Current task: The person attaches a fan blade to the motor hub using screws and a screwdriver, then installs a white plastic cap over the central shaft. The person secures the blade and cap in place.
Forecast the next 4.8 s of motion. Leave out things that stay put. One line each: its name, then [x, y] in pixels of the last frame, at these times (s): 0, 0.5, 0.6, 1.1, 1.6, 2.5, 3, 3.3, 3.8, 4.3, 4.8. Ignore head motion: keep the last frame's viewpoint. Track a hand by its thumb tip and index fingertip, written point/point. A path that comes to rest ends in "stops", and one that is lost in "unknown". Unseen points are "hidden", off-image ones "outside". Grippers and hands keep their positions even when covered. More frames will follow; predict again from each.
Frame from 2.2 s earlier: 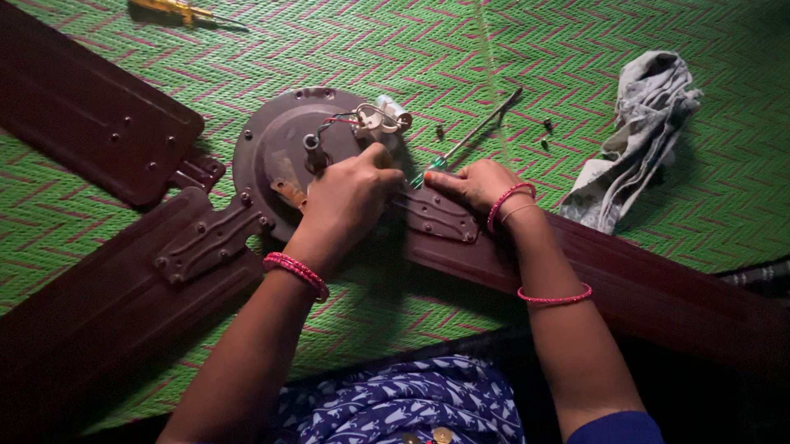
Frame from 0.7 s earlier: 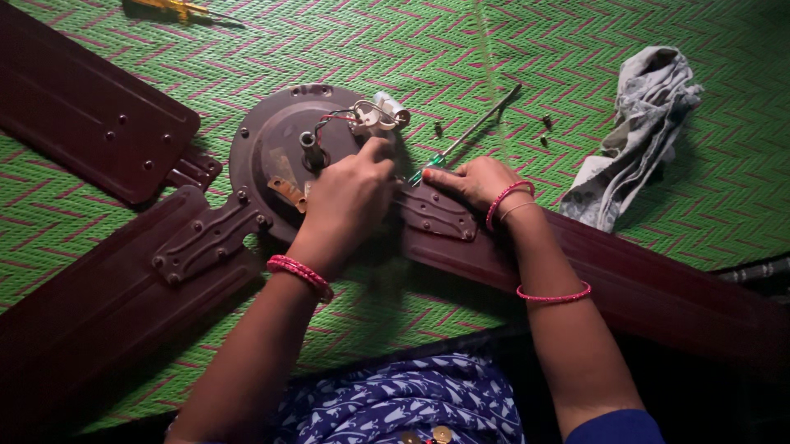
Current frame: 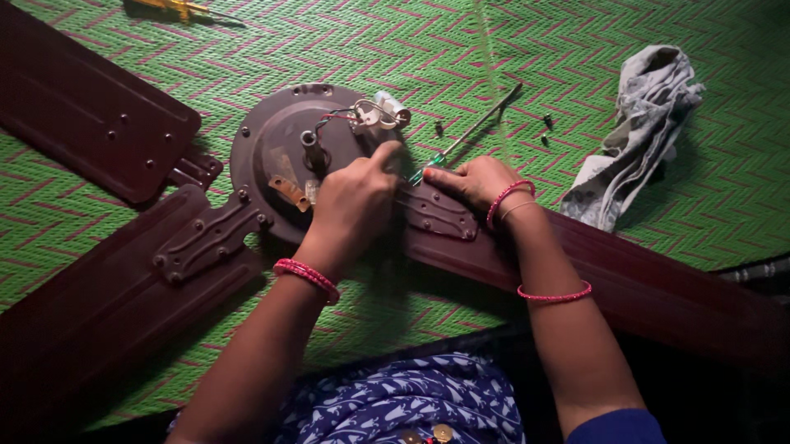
left hand: [385, 184]/[386, 185] [387, 181]/[391, 162] [393, 177]/[389, 172] [402, 185]/[386, 168] [381, 185]/[403, 181] [397, 183]/[393, 178] [385, 173]/[390, 154] [377, 187]/[384, 179] stops
right hand: [424, 176]/[458, 197] [425, 177]/[459, 198] [426, 177]/[459, 199] [425, 177]/[461, 201] [427, 177]/[464, 200] [425, 183]/[461, 183] [415, 190]/[400, 172] [401, 188]/[398, 173] [412, 188]/[399, 169] [401, 183]/[398, 171] [399, 185]/[407, 172]

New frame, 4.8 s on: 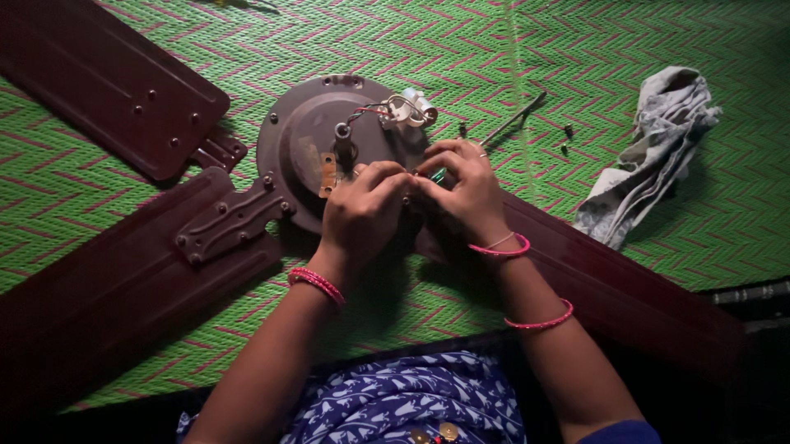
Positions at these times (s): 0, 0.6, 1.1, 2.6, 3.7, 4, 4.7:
left hand: [401, 185]/[408, 182] [401, 186]/[408, 179] [399, 185]/[406, 178] [407, 185]/[414, 177] [406, 183]/[414, 173] [410, 185]/[421, 178] [93, 78]/outside
right hand: [417, 183]/[426, 171] [415, 180]/[431, 178] [420, 182]/[423, 173] [415, 182]/[433, 171] [420, 169]/[438, 174] [420, 171]/[443, 178] [415, 21]/[409, 32]

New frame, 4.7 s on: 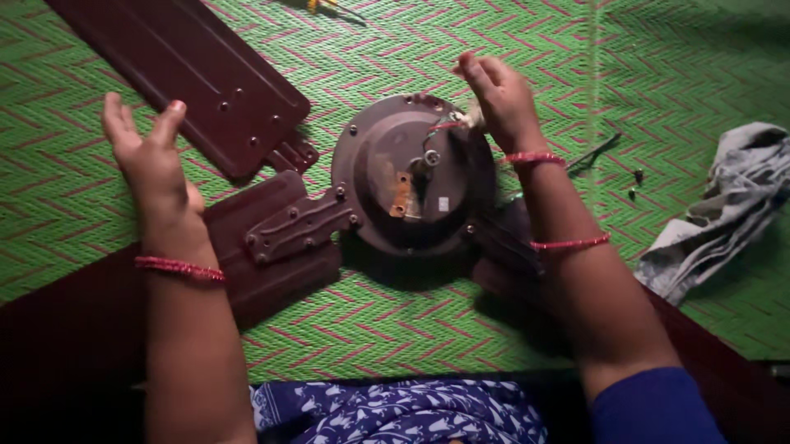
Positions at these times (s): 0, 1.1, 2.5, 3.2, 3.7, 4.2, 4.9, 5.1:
maroon fan blade: [195, 68] [183, 38] outside outside outside outside outside outside
small dark screw: [517, 150] [517, 150] [517, 150] [517, 150] [517, 150] [507, 145] [436, 79] [432, 89]
left hand: [181, 89]/[99, 70] [324, 93]/[256, 24] outside [369, 33]/outside [380, 30]/outside [375, 12]/outside [378, 22]/outside [383, 26]/outside
right hand: [465, 59]/[457, 68] [449, 98]/[442, 112] [454, 102]/[448, 92] [454, 102]/[444, 98] [447, 104]/[433, 111] [508, 144]/[518, 133] [458, 104]/[440, 78] [450, 103]/[437, 88]

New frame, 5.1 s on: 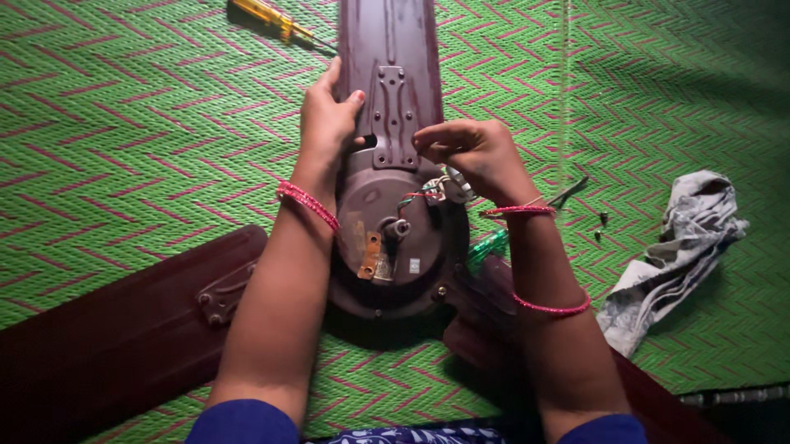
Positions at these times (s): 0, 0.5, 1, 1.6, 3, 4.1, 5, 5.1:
small dark screw: [416, 141] [412, 142] [407, 147] [404, 155] stops
right hand: [434, 153]/[421, 138] [426, 154]/[415, 141] [424, 156]/[411, 141] [408, 157]/[419, 148] [403, 152]/[428, 149] [410, 164]/[416, 147] [413, 160]/[419, 149] [409, 154]/[417, 148]

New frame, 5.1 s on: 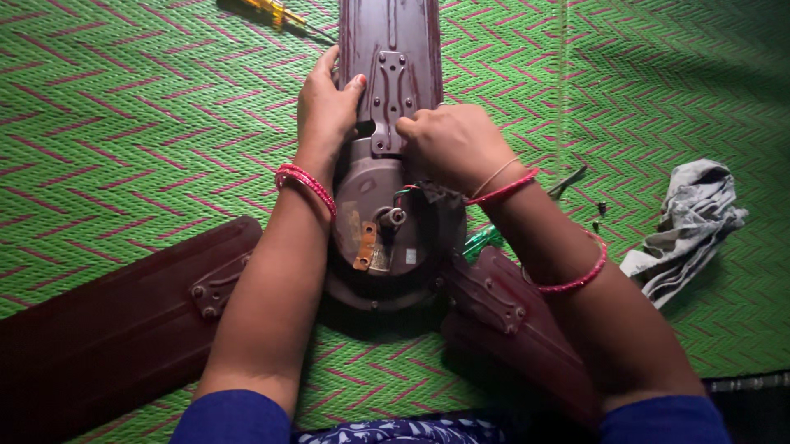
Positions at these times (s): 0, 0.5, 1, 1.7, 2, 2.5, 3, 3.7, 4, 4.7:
left hand: [372, 64]/[339, 25] [369, 66]/[337, 27] [371, 65]/[338, 26] [369, 64]/[336, 26] [368, 66]/[336, 26] [369, 64]/[336, 26] [364, 61]/[336, 24] [365, 60]/[337, 23] [367, 62]/[341, 26] [368, 67]/[344, 41]
right hand: [408, 145]/[417, 139] [414, 152]/[421, 138] [403, 147]/[424, 146] [412, 148]/[424, 144] [403, 142]/[432, 154] [410, 148]/[420, 141] [409, 143]/[423, 134] [403, 145]/[427, 151] [409, 133]/[426, 148] [591, 201]/[606, 190]

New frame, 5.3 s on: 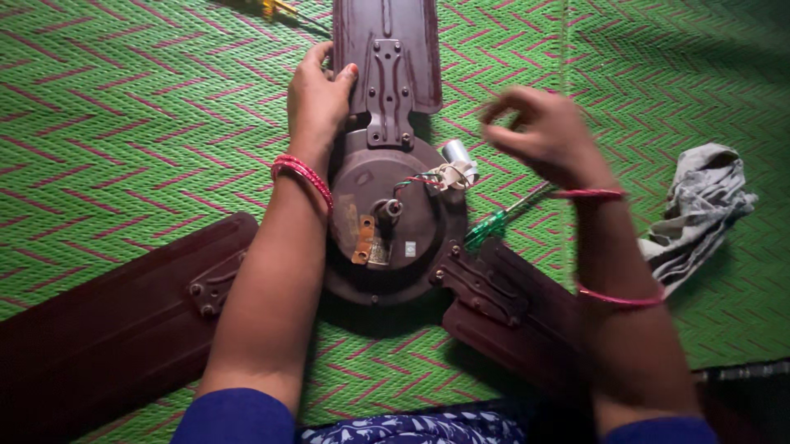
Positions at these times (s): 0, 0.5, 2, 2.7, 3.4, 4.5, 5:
small dark screw: [483, 123] [374, 128] [371, 139] stops
left hand: [358, 58]/[336, 34] [358, 63]/[338, 42] [361, 65]/[328, 37] [363, 71]/[335, 44] stops
right hand: [486, 132]/[486, 120] [386, 136]/[381, 129] [385, 144]/[386, 146] [391, 146]/[388, 134] [371, 145]/[388, 126] [387, 145]/[376, 138] [380, 147]/[391, 136]

